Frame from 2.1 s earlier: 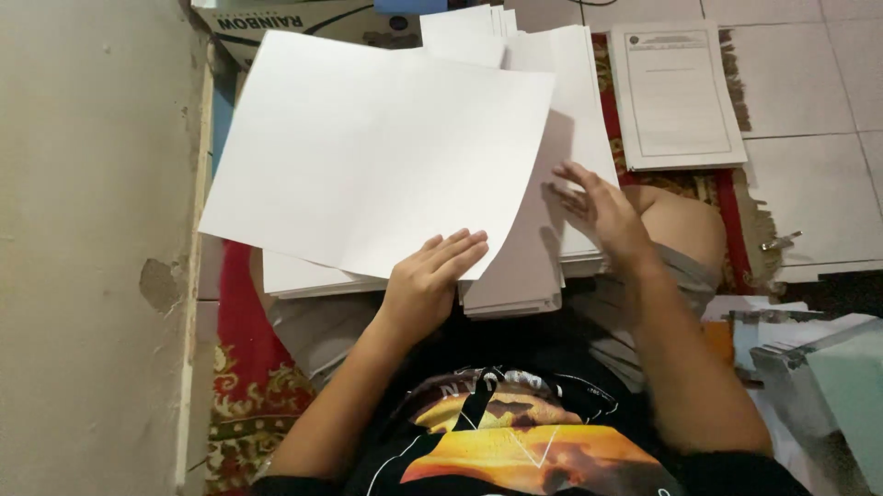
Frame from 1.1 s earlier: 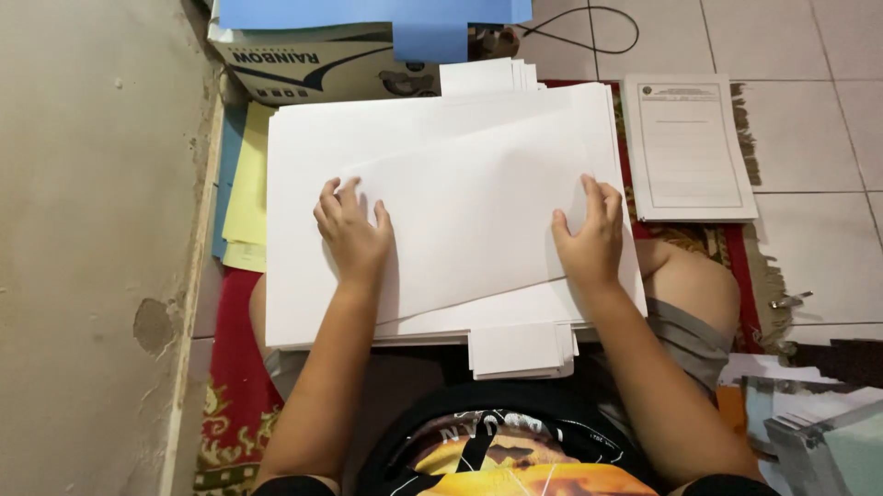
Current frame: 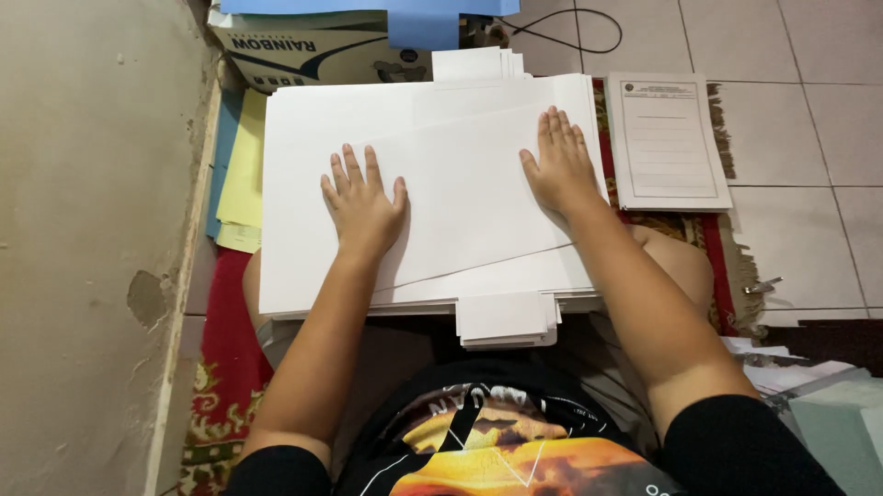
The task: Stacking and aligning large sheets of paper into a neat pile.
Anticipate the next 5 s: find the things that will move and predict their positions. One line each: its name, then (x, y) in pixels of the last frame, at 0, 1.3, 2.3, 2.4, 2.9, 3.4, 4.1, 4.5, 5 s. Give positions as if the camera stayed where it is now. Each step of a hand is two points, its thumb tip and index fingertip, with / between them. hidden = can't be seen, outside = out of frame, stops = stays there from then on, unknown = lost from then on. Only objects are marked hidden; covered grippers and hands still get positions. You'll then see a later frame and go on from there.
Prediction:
left hand: (401, 182)/(369, 152) (420, 164)/(380, 138) (420, 161)/(382, 137) (417, 168)/(375, 148) (421, 171)/(391, 142) (408, 156)/(384, 126) (434, 165)/(431, 134) (400, 157)/(379, 128) (419, 178)/(394, 145)
right hand: (521, 151)/(543, 119) (518, 173)/(551, 132) (541, 184)/(559, 148) (540, 188)/(560, 152) (483, 156)/(501, 117) (497, 129)/(514, 92) (436, 171)/(434, 133) (500, 124)/(517, 87) (550, 194)/(562, 156)

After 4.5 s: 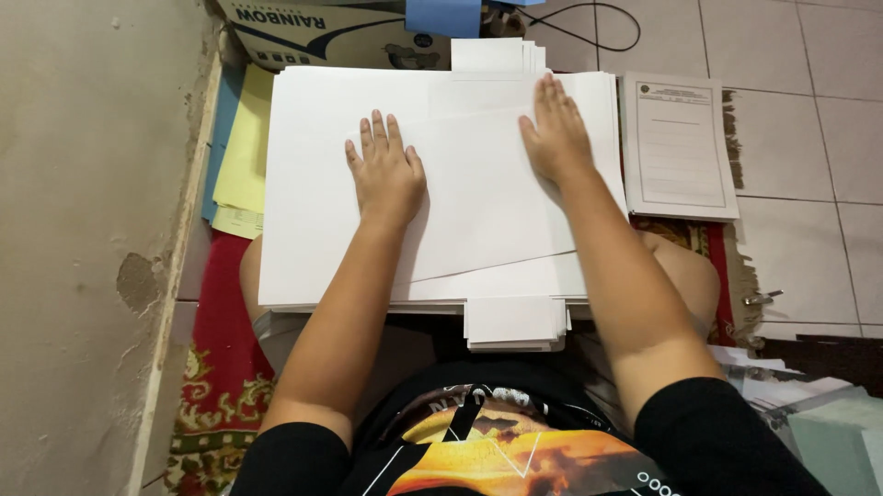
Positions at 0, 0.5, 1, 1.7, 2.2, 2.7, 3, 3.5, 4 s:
left hand: (412, 151)/(392, 119) (432, 176)/(408, 138) (421, 199)/(403, 161) (401, 152)/(385, 117) (424, 233)/(403, 194) (411, 138)/(388, 106) (445, 126)/(436, 93) (390, 189)/(369, 150) (425, 214)/(414, 176)
right hand: (518, 124)/(539, 86) (566, 201)/(580, 162) (463, 217)/(467, 162) (524, 134)/(543, 92) (511, 245)/(527, 197) (503, 154)/(526, 109) (478, 132)/(486, 90) (560, 178)/(581, 142) (526, 213)/(547, 168)

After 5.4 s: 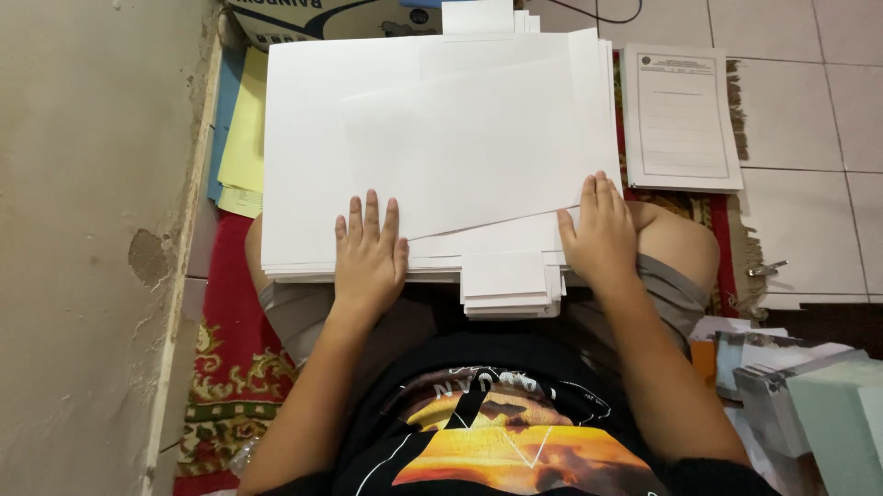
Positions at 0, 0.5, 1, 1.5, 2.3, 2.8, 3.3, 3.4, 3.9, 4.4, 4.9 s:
white printed paper folder: (466, 146) (475, 148) (437, 155) (472, 199) (672, 121) (704, 101) (672, 123) (671, 124) (668, 121) (680, 106) (680, 106)
left hand: (405, 241)/(394, 201) (399, 245)/(396, 211) (340, 233)/(390, 211) (384, 220)/(394, 190) (504, 88)/(521, 100) (513, 122)/(527, 119) (505, 128)/(522, 124) (506, 128)/(521, 125) (511, 129)/(525, 123) (477, 253)/(481, 213) (461, 305)/(467, 213)
right hand: (559, 212)/(588, 180) (597, 144)/(592, 131) (555, 251)/(525, 242) (681, 214)/(679, 175) (735, 185)/(741, 164) (699, 170)/(713, 165) (677, 188)/(697, 185) (675, 192)/(693, 190) (690, 184)/(721, 193) (549, 257)/(544, 236) (517, 256)/(514, 240)

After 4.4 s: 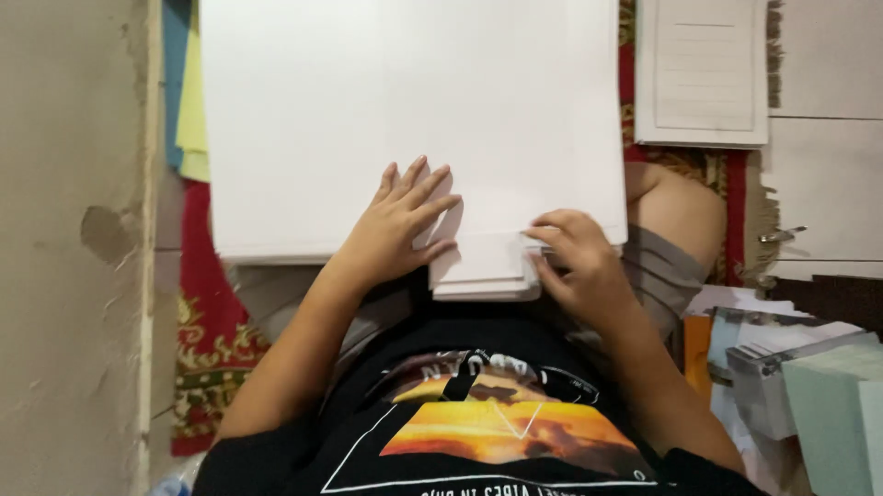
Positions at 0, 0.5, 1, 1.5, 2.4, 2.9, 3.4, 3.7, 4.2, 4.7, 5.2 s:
white paper folder with flaps: (414, 110) (409, 116) (406, 110) (409, 114) (407, 109) (409, 112) (407, 114) (404, 113) (380, 116) (329, 107) (343, 111)
left hand: (452, 246)/(457, 201) (435, 302)/(441, 201) (433, 235)/(436, 188) (417, 228)/(432, 188) (433, 221)/(439, 190) (460, 235)/(445, 189) (474, 237)/(473, 182) (470, 199)/(481, 185) (469, 272)/(472, 189) (454, 236)/(474, 202) (453, 247)/(482, 220)
right hand: (530, 254)/(525, 232) (495, 250)/(494, 231) (435, 205)/(441, 155) (427, 205)/(441, 152) (459, 199)/(476, 141) (539, 203)/(561, 158) (633, 196)/(634, 176) (628, 203)/(632, 180) (571, 203)/(588, 145) (479, 229)/(472, 196) (486, 132)/(507, 82)

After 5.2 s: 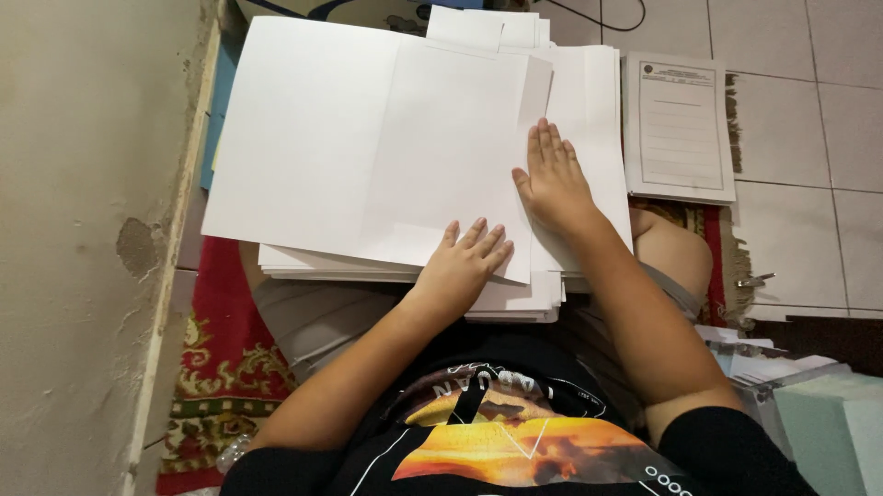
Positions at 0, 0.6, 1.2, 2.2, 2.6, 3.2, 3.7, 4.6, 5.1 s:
white paper folder with flaps: (384, 149) (386, 146) (384, 144) (385, 146) (384, 146) (391, 143) (548, 214) (481, 177) (482, 179)
left hand: (484, 268)/(511, 245) (481, 268)/(509, 244) (477, 266)/(511, 243) (480, 262)/(512, 241) (474, 266)/(508, 244) (478, 250)/(514, 235) (399, 224)/(403, 206) (416, 147)/(396, 116) (421, 150)/(390, 116)
right hand: (515, 171)/(533, 133) (520, 117)/(542, 79) (511, 213)/(527, 170) (508, 225)/(527, 181) (512, 138)/(536, 98) (570, 121)/(556, 109) (650, 152)/(663, 136) (419, 194)/(419, 152) (548, 159)/(574, 128)

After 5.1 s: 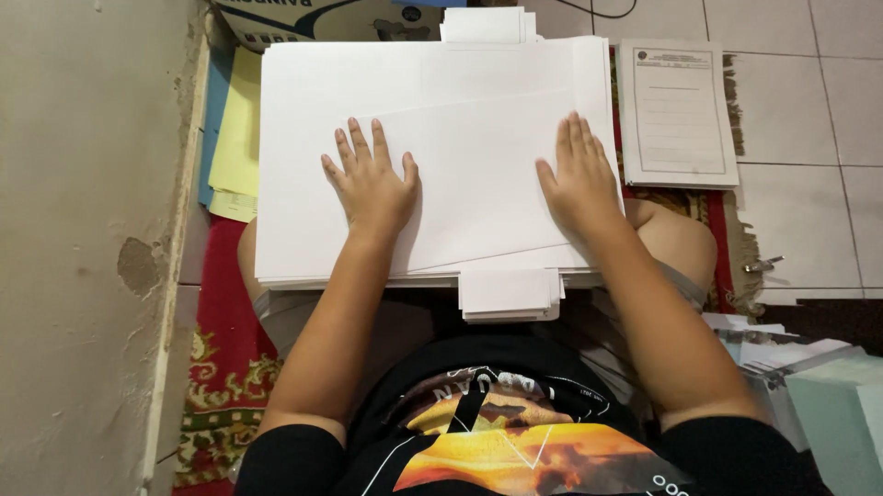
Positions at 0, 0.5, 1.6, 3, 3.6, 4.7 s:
left hand: (408, 158)/(375, 126) (441, 163)/(434, 125) (404, 204)/(387, 169) (432, 195)/(410, 158) (429, 146)/(420, 110) (402, 167)/(384, 131)
right hand: (536, 160)/(562, 126) (480, 148)/(498, 106) (527, 189)/(542, 149) (500, 210)/(523, 157) (470, 135)/(485, 92) (513, 171)/(551, 127)

